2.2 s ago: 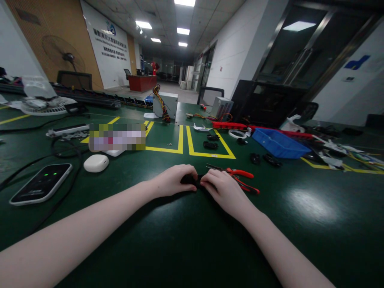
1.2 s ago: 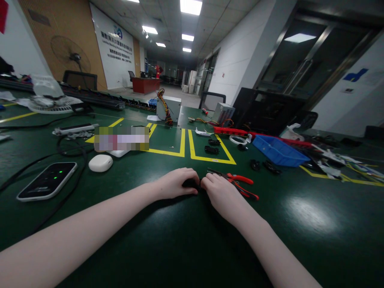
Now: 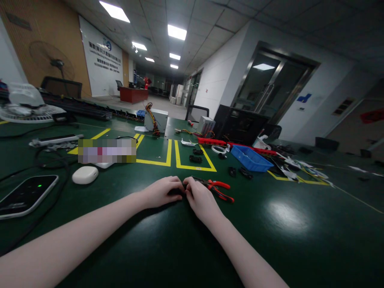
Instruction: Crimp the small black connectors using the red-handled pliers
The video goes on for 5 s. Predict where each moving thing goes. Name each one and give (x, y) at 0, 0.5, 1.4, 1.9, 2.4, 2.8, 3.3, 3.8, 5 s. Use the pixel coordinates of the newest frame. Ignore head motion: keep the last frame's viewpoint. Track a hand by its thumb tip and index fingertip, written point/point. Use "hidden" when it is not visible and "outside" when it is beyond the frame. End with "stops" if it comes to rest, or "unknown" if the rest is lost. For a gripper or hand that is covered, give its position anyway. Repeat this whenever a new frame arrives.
left hand: (181, 198)/(186, 194) (181, 197)/(185, 193) (182, 193)/(185, 191) (181, 192)/(186, 192) (183, 191)/(187, 191) (182, 191)/(186, 192) (182, 190)/(184, 192) (182, 187)/(185, 189) (181, 195)/(184, 194)

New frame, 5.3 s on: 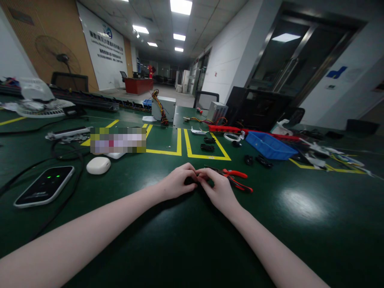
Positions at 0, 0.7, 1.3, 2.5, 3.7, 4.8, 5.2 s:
red-handled needle-nose pliers: (229, 174) (229, 174) (229, 174) (229, 174) (220, 172) (227, 186) (226, 188)
small black connector: (195, 182) (195, 181) (195, 181) (196, 183) (199, 182) (201, 177) (201, 179)
right hand: (201, 179)/(195, 176) (200, 180)/(196, 181) (199, 181)/(196, 180) (199, 183)/(200, 183) (218, 177)/(223, 172) (228, 185)/(224, 170) (227, 187)/(223, 173)

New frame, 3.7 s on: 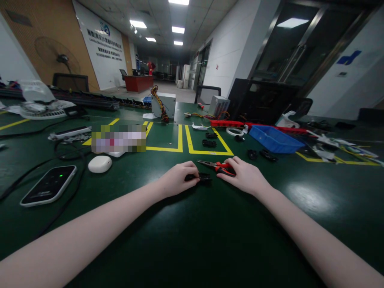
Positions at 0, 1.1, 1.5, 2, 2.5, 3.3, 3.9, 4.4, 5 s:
red-handled needle-nose pliers: (222, 167) (228, 171) (226, 173) (227, 169) (228, 172) (229, 173) (229, 174) (227, 177) (226, 178)
left hand: (198, 181)/(199, 182) (197, 175)/(200, 175) (198, 177)/(200, 179) (197, 177)/(202, 178) (199, 175)/(204, 175) (197, 179)/(203, 176) (199, 181)/(203, 175) (198, 183)/(202, 176) (198, 182)/(203, 179)
right hand: (219, 173)/(225, 167) (230, 181)/(226, 166) (229, 183)/(225, 168) (229, 182)/(225, 165) (230, 182)/(225, 168) (232, 182)/(227, 172) (232, 184)/(227, 172) (231, 188)/(225, 175) (230, 191)/(224, 176)

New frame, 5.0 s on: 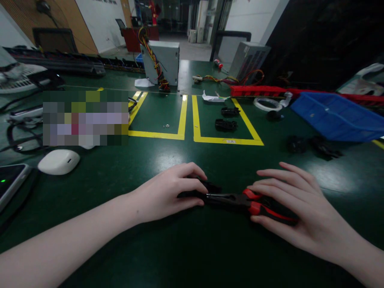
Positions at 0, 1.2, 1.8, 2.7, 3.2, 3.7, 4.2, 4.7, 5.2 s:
red-handled needle-nose pliers: (254, 202) (251, 203) (250, 202) (268, 188) (262, 181) (261, 177) stops
small black connector: (205, 191) (206, 192) (207, 191) (205, 194) (205, 195) (204, 190) (204, 186) (204, 182) (206, 190)
left hand: (200, 201)/(210, 196) (199, 200)/(210, 195) (202, 195)/(213, 195) (200, 179)/(207, 182) (201, 180)/(211, 167) (201, 179)/(208, 151) (205, 179)/(208, 158) (202, 183)/(209, 172) (200, 194)/(206, 193)
right hand: (255, 215)/(247, 190) (253, 215)/(245, 191) (253, 214)/(245, 191) (269, 200)/(262, 178) (263, 188)/(248, 173) (214, 175)/(204, 178) (216, 178)/(206, 179) (218, 182)/(212, 186) (216, 187)/(212, 193)

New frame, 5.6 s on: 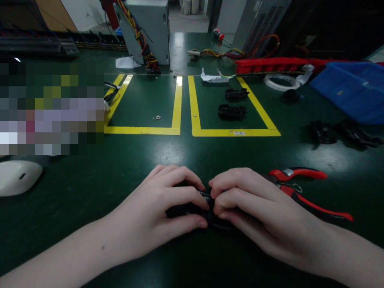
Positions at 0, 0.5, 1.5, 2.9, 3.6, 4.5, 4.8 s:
red-handled needle-nose pliers: (283, 183) (283, 183) (283, 183) (283, 183) (284, 184) (324, 192) (301, 180)
small black connector: (210, 210) (210, 209) (206, 208) (201, 208) (208, 206) (234, 214) (238, 211)
left hand: (203, 214)/(210, 213) (202, 215)/(210, 213) (202, 216)/(211, 213) (199, 210)/(211, 207) (209, 211)/(205, 213) (230, 225)/(232, 215) (230, 216)/(231, 209)
right hand: (224, 206)/(217, 216) (223, 205)/(216, 215) (218, 206)/(212, 212) (214, 217)/(208, 217) (276, 201)/(275, 166) (348, 201)/(314, 185) (276, 185)/(290, 178)

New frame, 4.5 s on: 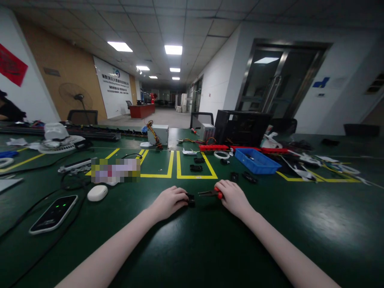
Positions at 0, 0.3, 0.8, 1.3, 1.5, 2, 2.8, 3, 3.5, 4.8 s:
red-handled needle-nose pliers: (218, 193) (210, 188) (207, 196) (207, 194) (207, 193) (204, 197) (204, 197) (203, 197) (201, 196) (206, 198)
right hand: (225, 195)/(216, 191) (205, 192)/(208, 188) (200, 201)/(203, 190) (200, 198)/(207, 193) (200, 196)/(207, 193) (203, 189)/(204, 192) (202, 188)/(204, 194) (201, 189)/(205, 194) (200, 189)/(202, 194) (211, 205)/(208, 190)

